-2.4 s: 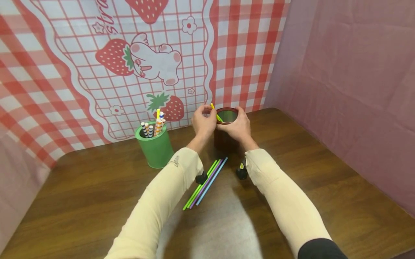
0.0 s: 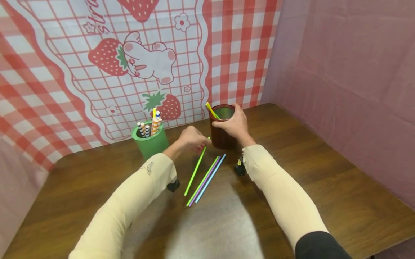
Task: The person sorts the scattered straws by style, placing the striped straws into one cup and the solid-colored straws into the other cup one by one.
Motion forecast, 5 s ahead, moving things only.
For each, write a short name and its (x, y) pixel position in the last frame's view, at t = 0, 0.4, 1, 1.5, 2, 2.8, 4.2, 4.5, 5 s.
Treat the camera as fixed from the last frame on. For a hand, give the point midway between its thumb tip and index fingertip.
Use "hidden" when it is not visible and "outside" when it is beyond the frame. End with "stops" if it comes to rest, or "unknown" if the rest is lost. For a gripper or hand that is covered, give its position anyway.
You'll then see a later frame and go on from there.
green straw: (197, 166) (203, 137) (195, 98) (202, 103) (210, 109) (213, 111) stops
left hand: (212, 144) (204, 110) (180, 85) (193, 91) (206, 102) (213, 108) (220, 159) (221, 161) (221, 158)

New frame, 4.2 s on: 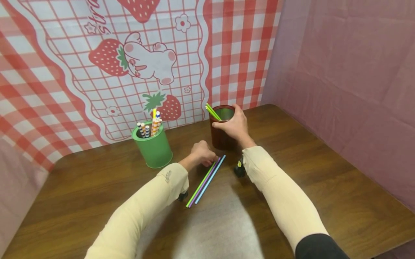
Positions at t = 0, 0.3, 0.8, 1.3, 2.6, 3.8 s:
green straw: (202, 183) (203, 184) (205, 181) (204, 161) (195, 102) (217, 110)
left hand: (220, 160) (220, 162) (221, 159) (216, 134) (182, 87) (210, 107)

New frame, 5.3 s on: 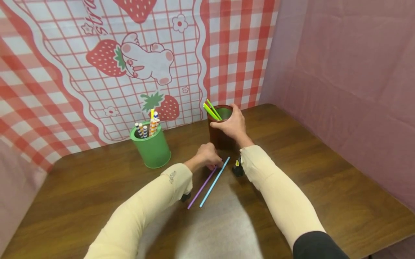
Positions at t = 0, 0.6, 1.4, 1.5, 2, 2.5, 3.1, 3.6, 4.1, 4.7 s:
purple straw: (203, 186) (201, 170) (197, 110) (194, 103) (197, 105) (205, 110) (211, 115) stops
light blue straw: (215, 182) (215, 182) (215, 182) (215, 182) (215, 182) (215, 182) (215, 182) (215, 182) (212, 180) (207, 174)
left hand: (223, 164) (214, 141) (186, 90) (182, 86) (186, 92) (200, 103) (206, 112) (222, 142) (228, 164) (224, 159)

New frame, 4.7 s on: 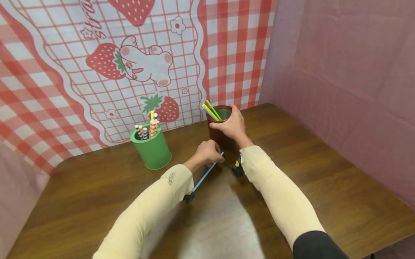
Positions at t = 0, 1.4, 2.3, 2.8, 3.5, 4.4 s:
light blue straw: (207, 174) (185, 99) (194, 93) (205, 103) (212, 116) (212, 116)
left hand: (224, 159) (173, 85) (183, 85) (195, 92) (192, 95) (164, 125)

